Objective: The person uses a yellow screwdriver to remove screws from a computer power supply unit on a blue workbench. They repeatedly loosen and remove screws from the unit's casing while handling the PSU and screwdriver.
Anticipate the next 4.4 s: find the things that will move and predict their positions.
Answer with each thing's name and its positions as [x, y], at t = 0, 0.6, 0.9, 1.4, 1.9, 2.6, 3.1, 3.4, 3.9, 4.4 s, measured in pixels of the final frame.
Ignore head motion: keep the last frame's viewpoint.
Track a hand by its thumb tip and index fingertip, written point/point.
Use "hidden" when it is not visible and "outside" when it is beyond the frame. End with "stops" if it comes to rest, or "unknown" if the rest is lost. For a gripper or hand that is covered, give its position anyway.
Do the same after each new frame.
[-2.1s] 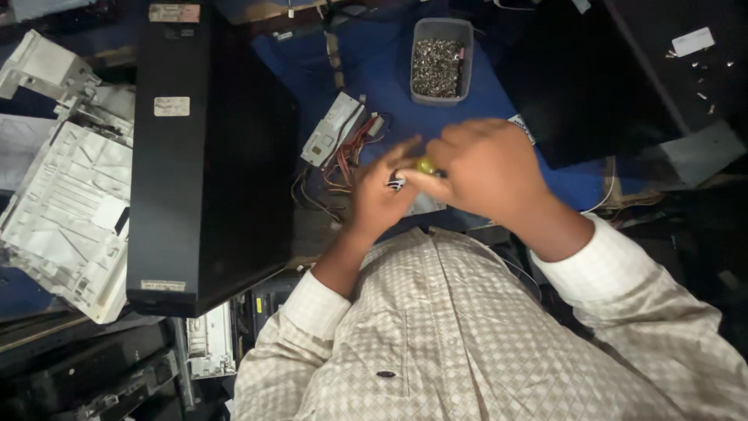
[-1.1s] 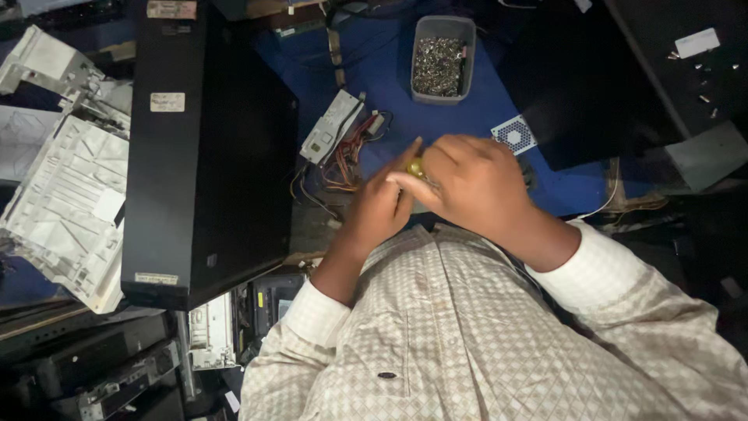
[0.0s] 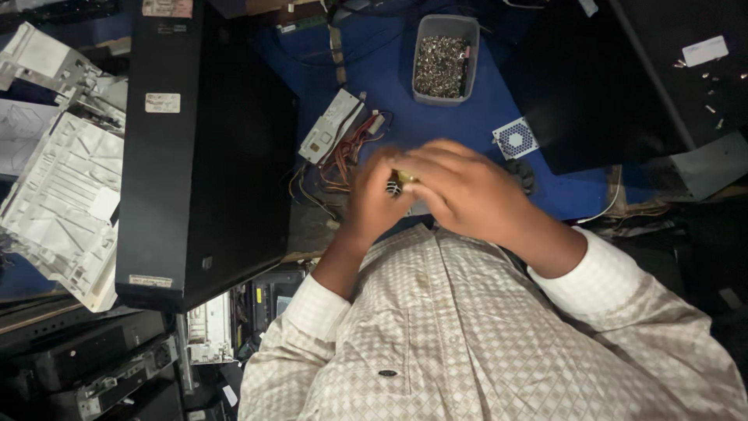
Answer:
left hand: [418, 183]/[406, 160] [416, 191]/[413, 166] [414, 191]/[418, 167] [410, 188]/[408, 167] [418, 175]/[404, 163] [428, 179]/[421, 154] [415, 187]/[413, 158] [396, 181]/[397, 171] [400, 183]/[400, 179] [401, 184]/[401, 180]
right hand: [414, 188]/[396, 159] [432, 194]/[391, 178] [439, 184]/[399, 180] [399, 200]/[406, 169] [407, 189]/[408, 154] [441, 175]/[410, 148] [409, 178]/[409, 143] [424, 183]/[404, 156] [424, 191]/[402, 171] [421, 189]/[405, 169]

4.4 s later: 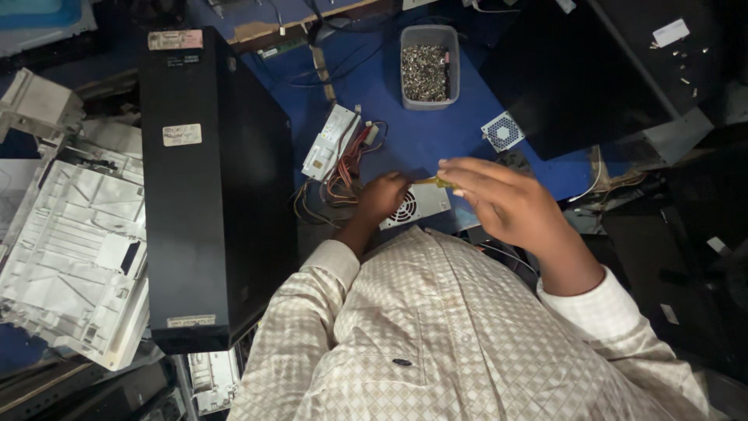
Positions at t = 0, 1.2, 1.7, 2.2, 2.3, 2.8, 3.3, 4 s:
left hand: [408, 186]/[407, 183] [408, 186]/[409, 183] [399, 186]/[405, 180] [406, 187]/[406, 181] [405, 187]/[406, 181] [407, 188]/[413, 180] [401, 187]/[410, 179] [418, 180]/[420, 166]
right hand: [462, 191]/[446, 173] [452, 205]/[452, 181] [432, 202]/[450, 172] [434, 198]/[431, 167] [437, 194]/[430, 166] [450, 190]/[429, 173] [430, 197]/[445, 171] [406, 182]/[431, 155]

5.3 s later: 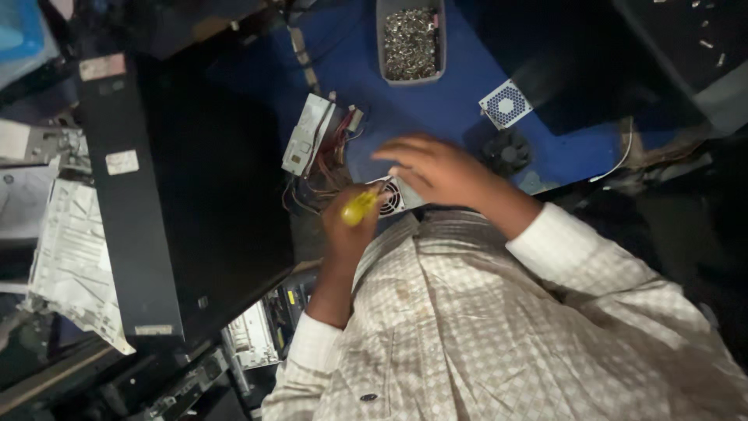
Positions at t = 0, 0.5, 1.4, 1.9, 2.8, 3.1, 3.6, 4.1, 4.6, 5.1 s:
yellow screwdriver: [361, 206] [349, 222] [349, 206] [372, 199] [398, 180] [381, 203] [400, 174] [383, 218] [362, 204] [361, 216]
grey power supply with round fan grille: [397, 194] [393, 197] [408, 194] [399, 216] [395, 211] [401, 201] [405, 191] [392, 211] stops
left hand: [383, 198]/[374, 193] [389, 192]/[371, 200] [374, 195]/[388, 191] [391, 204]/[385, 193] [395, 194]/[394, 175] [388, 227]/[375, 180] [386, 222]/[373, 180] [396, 202]/[393, 196] [384, 198]/[384, 194] [394, 205]/[385, 193]
right hand: [398, 174]/[380, 154] [408, 190]/[401, 174] [404, 173]/[392, 155] [359, 218]/[367, 185] [365, 160]/[385, 183] [348, 206]/[359, 200] [414, 126]/[414, 161] [372, 245]/[404, 240] [343, 226]/[376, 225] [340, 207]/[366, 225]

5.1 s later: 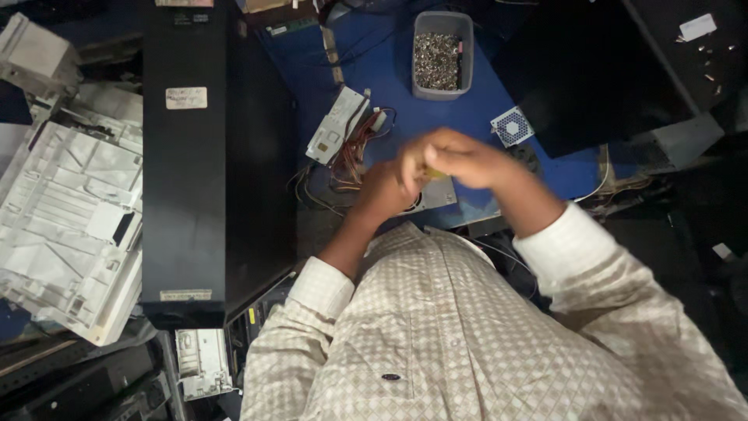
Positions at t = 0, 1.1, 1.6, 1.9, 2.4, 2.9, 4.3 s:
yellow screwdriver: [434, 173] [436, 156] [440, 155] [443, 155] [440, 149] [440, 152] [423, 166]
left hand: [429, 186]/[421, 175] [415, 207]/[411, 168] [412, 199]/[410, 175] [400, 200]/[394, 175] [401, 209]/[395, 181] stops
right hand: [422, 158]/[430, 186] [427, 125]/[428, 157] [417, 167]/[447, 180] [437, 142]/[448, 160] [440, 109]/[443, 144] [454, 106]/[446, 145] [422, 143]/[439, 172]

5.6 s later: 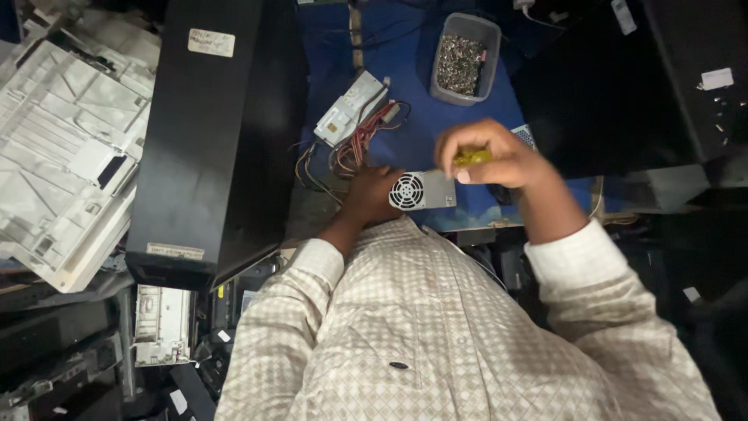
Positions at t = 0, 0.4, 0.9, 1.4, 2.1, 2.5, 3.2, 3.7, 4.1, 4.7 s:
yellow screwdriver: [469, 159] [481, 149] [469, 154] [478, 157] [480, 188] [493, 224] [486, 218] [470, 212] [473, 201] [467, 223]
left hand: [401, 210]/[403, 175] [404, 208]/[402, 181] [402, 210]/[404, 180] [404, 217]/[403, 179] [403, 215]/[401, 170] [404, 216]/[400, 167] [406, 215]/[403, 168] [437, 216]/[443, 201] [423, 212]/[430, 183] [454, 221]/[463, 200]
right hand: [465, 173]/[459, 172] [528, 107]/[507, 134] [482, 120]/[495, 150] [450, 154]/[478, 170] [501, 155]/[500, 191] [513, 209]/[516, 240] [508, 195]/[507, 229] [497, 214]/[471, 206] [469, 186]/[474, 207] [472, 225]/[449, 201]

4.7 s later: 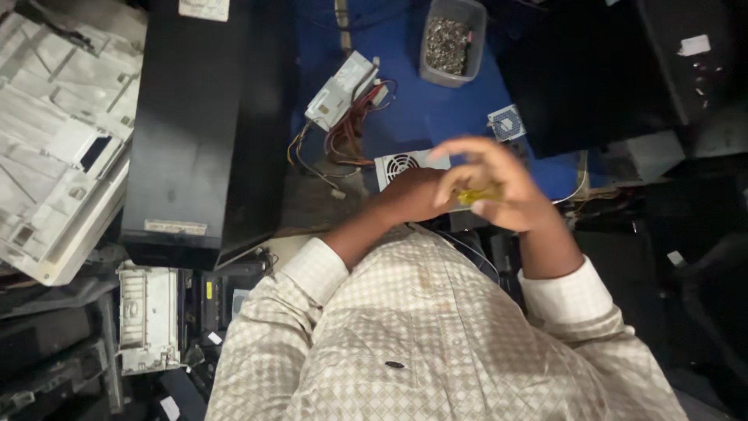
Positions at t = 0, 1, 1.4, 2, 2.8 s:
yellow screwdriver: [475, 195] [485, 178] [474, 170] [476, 177] [479, 184]
left hand: [453, 205]/[460, 184] [453, 195]/[452, 185] [444, 196]/[446, 183] [387, 200]/[391, 158] [391, 198]/[389, 154]
right hand: [480, 196]/[455, 176] [484, 154]/[472, 178] [460, 186]/[466, 194] [475, 172]/[492, 193] [493, 176]/[499, 188]

